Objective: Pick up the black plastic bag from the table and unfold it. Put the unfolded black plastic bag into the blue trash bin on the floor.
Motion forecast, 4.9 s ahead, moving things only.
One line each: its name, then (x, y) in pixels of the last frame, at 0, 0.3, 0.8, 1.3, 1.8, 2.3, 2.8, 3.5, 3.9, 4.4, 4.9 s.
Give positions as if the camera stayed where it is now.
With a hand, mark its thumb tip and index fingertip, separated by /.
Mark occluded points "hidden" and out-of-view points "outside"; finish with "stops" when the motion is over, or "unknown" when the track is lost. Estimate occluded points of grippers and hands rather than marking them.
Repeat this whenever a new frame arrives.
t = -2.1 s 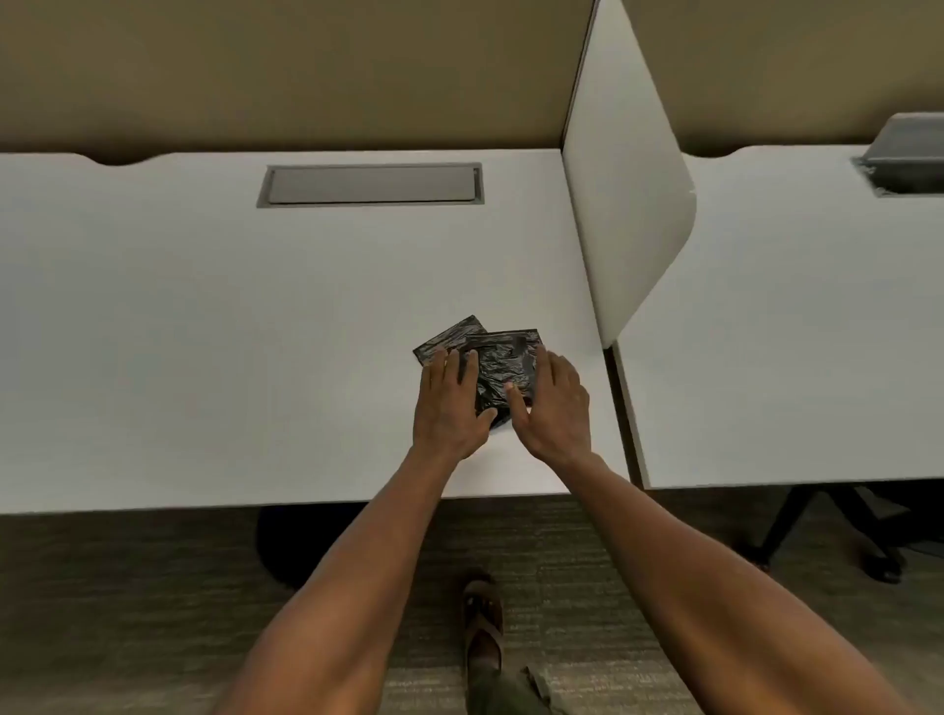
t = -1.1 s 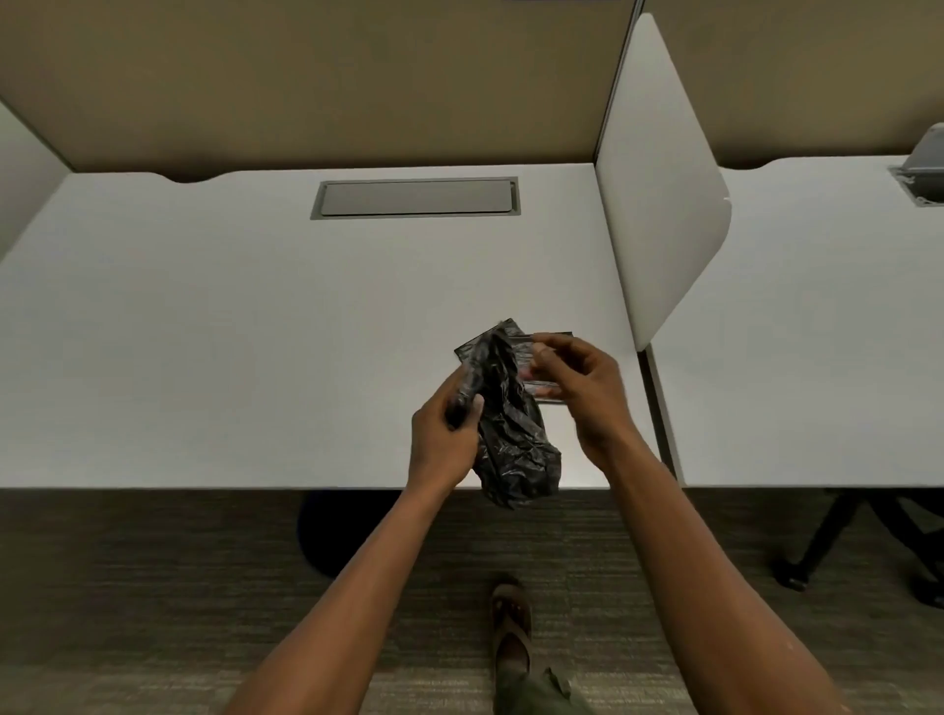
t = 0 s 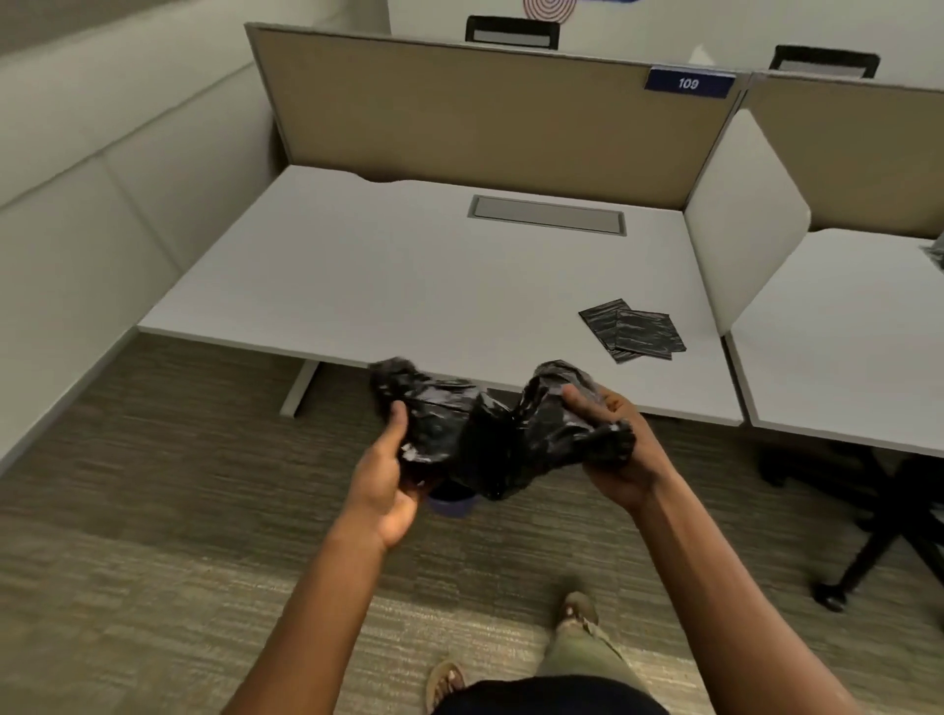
black plastic bag: (497, 433) (497, 428) (540, 449) (516, 456) (509, 499) (498, 505) (488, 500) (455, 544) (444, 538) (421, 522) (471, 515)
left hand: (404, 406)/(434, 414) (337, 441)/(371, 440) (471, 410)/(480, 425) (455, 441)/(466, 428) (455, 467)/(475, 444) (386, 478)/(400, 459) (364, 466)/(388, 458) (319, 523)/(332, 510) (341, 477)/(360, 466) (428, 429)/(433, 438) (381, 511)/(367, 503)
right hand: (561, 391)/(542, 386) (599, 380)/(576, 373) (564, 394)/(552, 410) (551, 404)/(531, 420) (549, 468)/(532, 460) (585, 443)/(572, 440) (554, 398)/(537, 401) (559, 485)/(542, 486) (556, 480)/(546, 473) (492, 506)/(480, 499) (487, 448)/(472, 438)

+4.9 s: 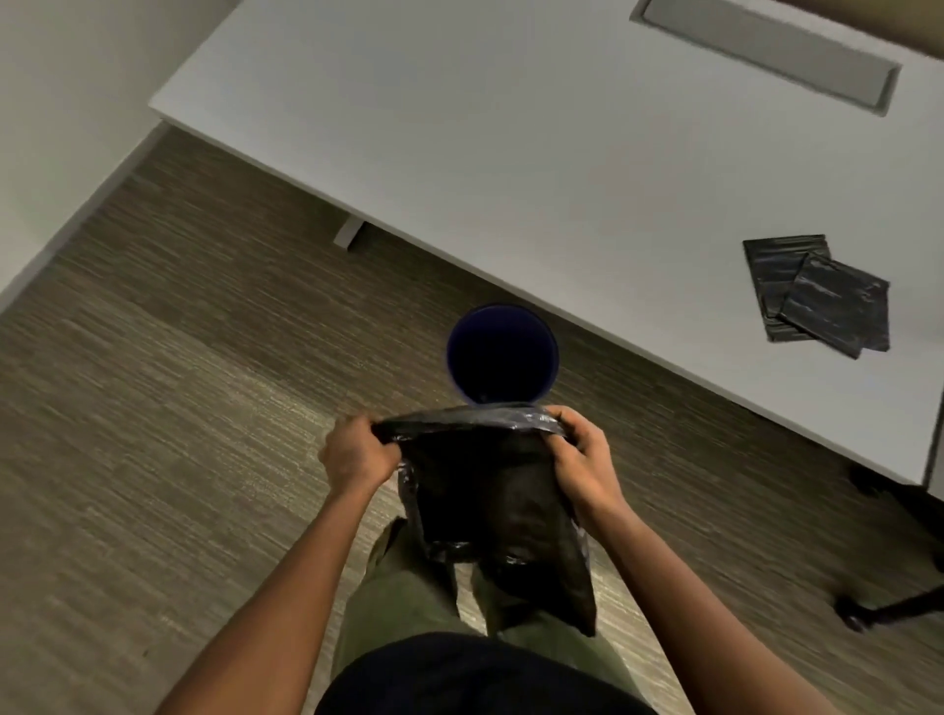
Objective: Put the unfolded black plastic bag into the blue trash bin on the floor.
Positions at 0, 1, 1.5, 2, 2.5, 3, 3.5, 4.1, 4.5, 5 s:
black plastic bag: (494, 501) (497, 361) (493, 400) (502, 376) (500, 368) (502, 353) (496, 340) (498, 343) (501, 343) (500, 354)
left hand: (390, 449)/(379, 429) (439, 384)/(453, 361) (444, 422)/(451, 408) (452, 336)/(449, 332) (437, 328)/(442, 332) (440, 300)/(440, 306) (461, 310)/(456, 310) (446, 316)/(452, 328) (467, 372)/(474, 357) (452, 408)/(455, 398)
right hand: (541, 432)/(524, 414) (546, 401)/(540, 388) (553, 421)/(545, 409) (550, 339)/(551, 339) (549, 344)/(544, 344) (527, 329)/(525, 324) (540, 312)/(534, 302) (544, 315)/(547, 319) (544, 357)/(551, 342) (559, 394)/(557, 388)

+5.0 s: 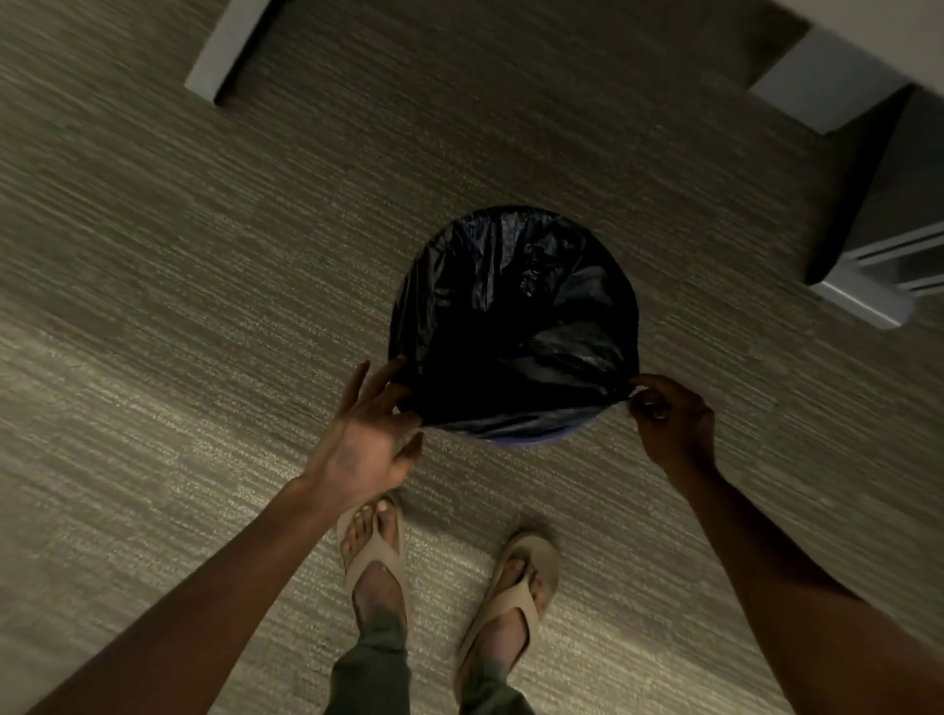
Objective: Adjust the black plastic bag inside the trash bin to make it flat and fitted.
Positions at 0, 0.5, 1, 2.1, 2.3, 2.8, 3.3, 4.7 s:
left hand: (414, 440)/(420, 417) (431, 472)/(443, 429) (432, 463)/(448, 442) (380, 338)/(387, 328) (383, 344)/(379, 332) (387, 287)/(411, 294) (491, 362)/(521, 339) (431, 262)/(387, 217)
right hand: (633, 403)/(627, 388) (611, 390)/(602, 407) (591, 418)/(593, 396) (605, 326)/(638, 298) (616, 309)/(632, 288) (638, 302)/(647, 297) (513, 404)/(527, 408) (612, 320)/(664, 284)

